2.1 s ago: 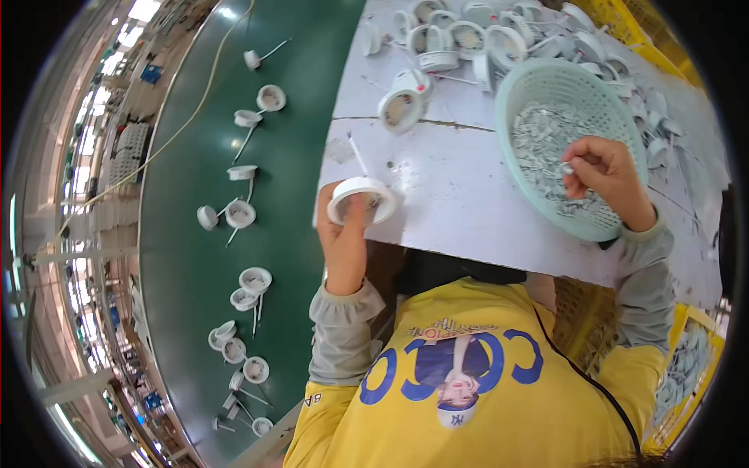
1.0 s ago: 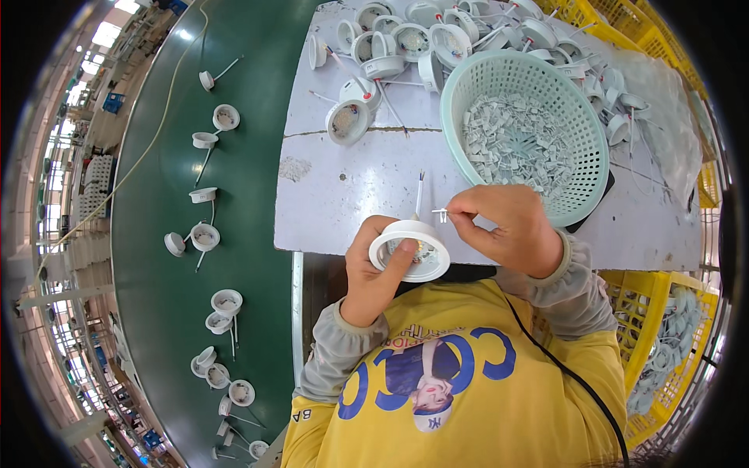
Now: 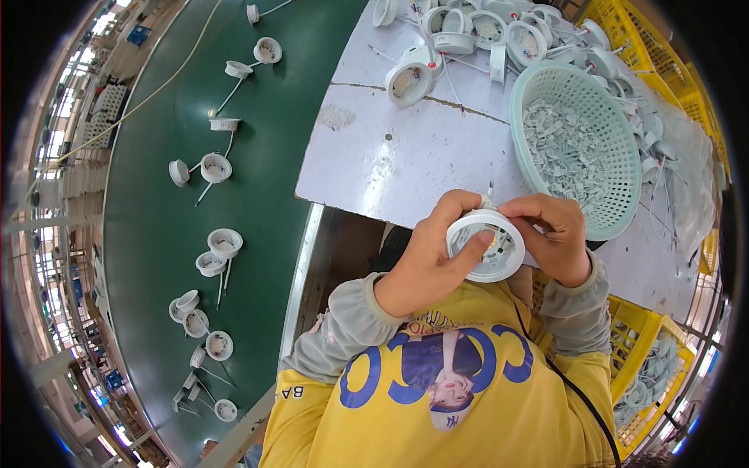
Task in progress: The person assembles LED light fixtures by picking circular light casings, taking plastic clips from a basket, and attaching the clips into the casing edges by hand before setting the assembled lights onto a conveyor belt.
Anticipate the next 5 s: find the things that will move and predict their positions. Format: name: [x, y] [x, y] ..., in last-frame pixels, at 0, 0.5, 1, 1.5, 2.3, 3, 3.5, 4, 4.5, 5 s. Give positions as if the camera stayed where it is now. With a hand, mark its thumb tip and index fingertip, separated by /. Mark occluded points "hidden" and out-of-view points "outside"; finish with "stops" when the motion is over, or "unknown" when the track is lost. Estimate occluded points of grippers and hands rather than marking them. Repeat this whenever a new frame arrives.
white round LED light casing with wire: [486, 245] [478, 245] [469, 249] [460, 258] [454, 264] [451, 270] [449, 276] [447, 274] [448, 280] [448, 283]
left hand: [489, 237]/[482, 207] [480, 241]/[472, 209] [464, 246]/[463, 218] [455, 237]/[457, 233] [452, 244]/[451, 240] [442, 247]/[449, 248] [443, 255]/[450, 252] [437, 257]/[447, 252] [435, 250]/[447, 255] [443, 259]/[451, 261]
right hand: [511, 222]/[504, 211] [497, 248]/[489, 215] [484, 247]/[480, 228] [473, 253]/[473, 239] [467, 257]/[471, 246] [460, 266]/[464, 255] [460, 280]/[475, 267] [458, 268]/[465, 259] [463, 281]/[467, 266] [463, 281]/[472, 271]

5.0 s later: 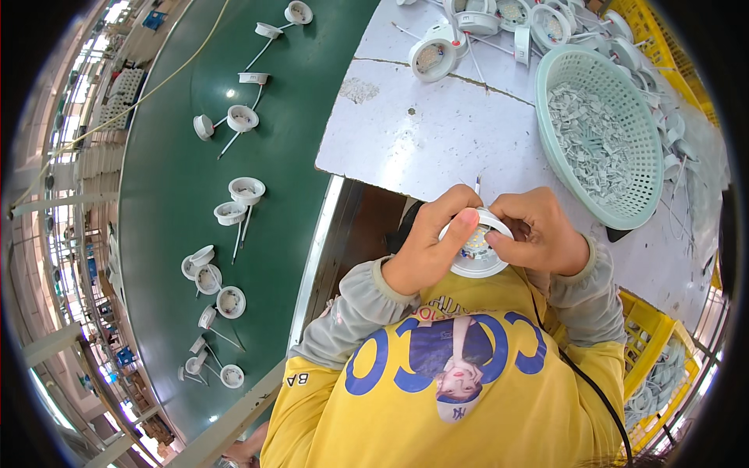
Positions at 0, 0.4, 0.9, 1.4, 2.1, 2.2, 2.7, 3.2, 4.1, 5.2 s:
white round LED light casing with wire: [476, 242] [474, 238] [466, 261] [463, 268] [461, 285] [459, 289] [461, 285] [482, 276] [469, 225] [493, 238]
small white plastic clip: hidden hidden [483, 238] [478, 251] [482, 275] [493, 276] [504, 272] [510, 259] [505, 184] hidden
left hand: [474, 212]/[479, 220] [475, 214]/[478, 217] [469, 253]/[466, 228] [478, 259]/[469, 243] [476, 272]/[472, 259] [479, 275]/[477, 261] [479, 272]/[474, 256] [487, 261]/[492, 249] [470, 208]/[468, 208] [490, 231]/[483, 197]
right hand: [491, 242]/[500, 234] [489, 243]/[496, 230] [497, 251]/[496, 246] [503, 272]/[509, 262] [505, 294]/[510, 280] [511, 288]/[514, 272] [515, 288]/[511, 259] [521, 262]/[513, 244] [517, 196]/[516, 189] [511, 211]/[506, 195]

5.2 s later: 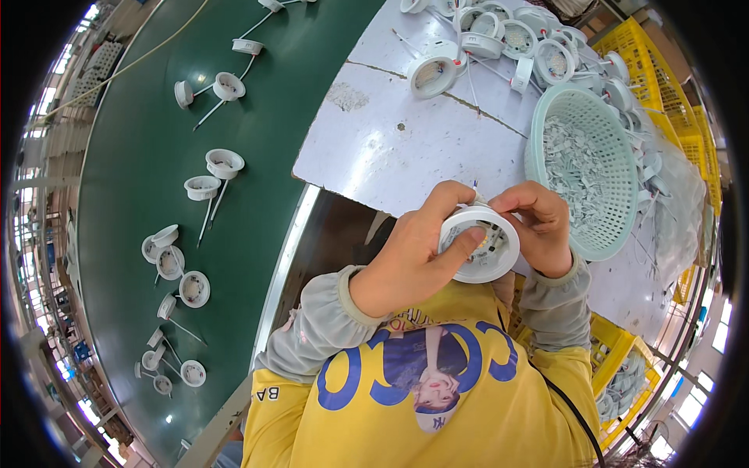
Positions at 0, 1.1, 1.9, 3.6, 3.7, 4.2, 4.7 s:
white round LED light casing with wire: [479, 243] [469, 252] [444, 265] [423, 284] [426, 287] [426, 291] [425, 294]
left hand: [477, 236]/[472, 204] [467, 251]/[460, 220] [432, 233]/[435, 231] [394, 252]/[411, 241] [401, 263]/[409, 239] [402, 265]/[415, 252] [401, 271]/[413, 262]
right hand: [495, 220]/[493, 205] [478, 255]/[484, 239] [453, 261]/[478, 250] [439, 290]/[431, 268] [439, 291]/[436, 266] [438, 293]/[429, 271] [429, 289]/[431, 273]

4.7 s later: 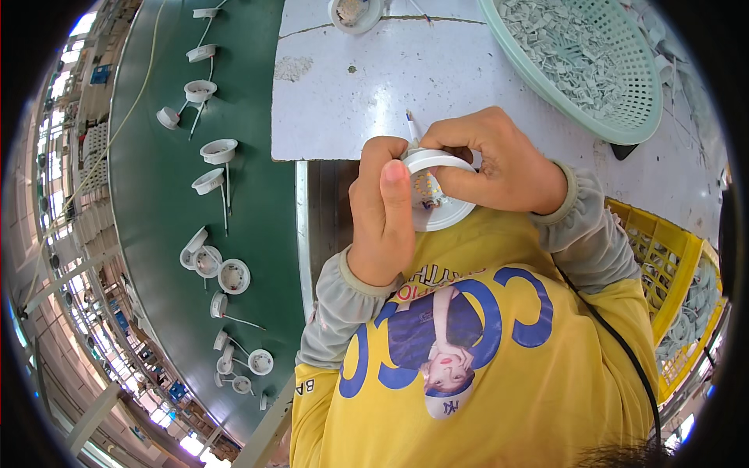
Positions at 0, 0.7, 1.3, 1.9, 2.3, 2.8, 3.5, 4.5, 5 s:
white round LED light casing with wire: [434, 190] [442, 200] [451, 221] [453, 224] [458, 232] [459, 229] [468, 246] [463, 266] [456, 268]
left hand: [384, 164]/[411, 160] [396, 179]/[422, 167] [406, 207]/[433, 184] [399, 211]/[431, 176] [416, 205]/[441, 185] [430, 203]/[440, 187] [436, 222]/[450, 214] [445, 244]/[455, 239] [441, 249]/[453, 235]
right hand: [436, 181]/[436, 167] [444, 191]/[440, 175] [461, 222]/[462, 197] [474, 188]/[454, 201] [473, 203]/[461, 198] [476, 206]/[467, 206] [482, 237]/[478, 221] [482, 263]/[486, 245] [472, 270]/[481, 250]

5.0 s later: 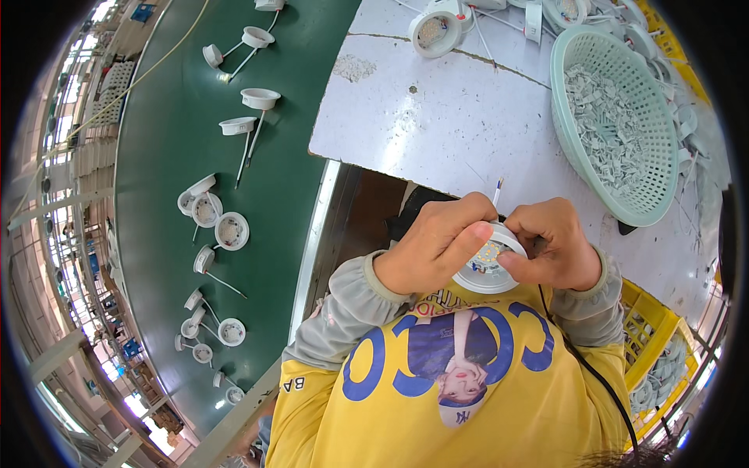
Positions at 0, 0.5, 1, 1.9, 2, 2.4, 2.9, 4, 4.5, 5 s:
white round LED light casing with wire: [487, 256] [490, 234] [493, 240] [504, 250] [505, 251] [511, 251] [525, 272] [525, 272] [521, 281] [489, 221]
left hand: [485, 229]/[488, 226] [484, 208]/[484, 210] [481, 217]/[481, 214] [490, 219]/[492, 213] [490, 220]/[490, 213] [508, 231]/[502, 216] [517, 236]/[516, 234] [511, 245]/[517, 230] [518, 252]/[516, 214] [469, 179]/[482, 168]
right hand: [500, 262]/[511, 245] [502, 225]/[510, 215] [498, 231]/[495, 219] [510, 238]/[512, 223] [513, 241]/[514, 224] [520, 240]/[523, 227] [539, 275]/[532, 255] [567, 266]/[545, 256] [547, 266]/[524, 246] [628, 267]/[620, 248]

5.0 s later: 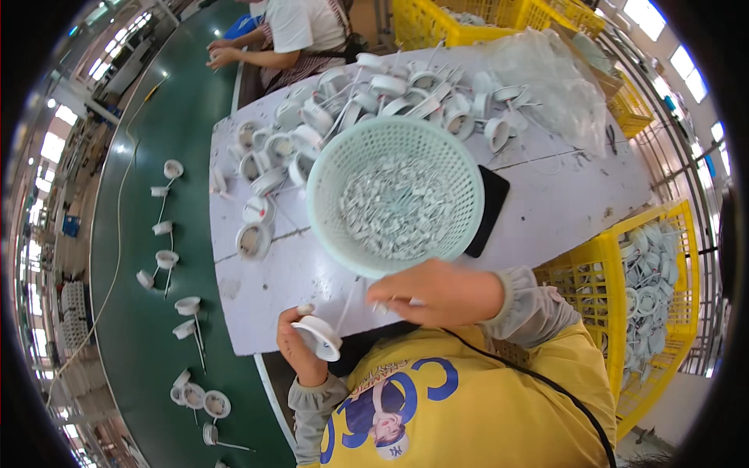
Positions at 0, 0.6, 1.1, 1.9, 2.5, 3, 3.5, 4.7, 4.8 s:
white round LED light casing with wire: [317, 337] [316, 319] [313, 319] [315, 316] [329, 311] [331, 310] [317, 314] [282, 273] [278, 274]
left hand: [281, 326]/[301, 311] [288, 310]/[307, 304] [287, 309]/[302, 302] [287, 302]/[307, 302] [302, 300]/[318, 295] [326, 302]/[324, 297] [308, 310]/[309, 306] [273, 267]/[277, 259] [270, 267]/[273, 259]
right hand: [396, 304]/[380, 300] [601, 85]/[599, 79] [598, 77]/[596, 71] [540, 7]/[523, 2] unknown

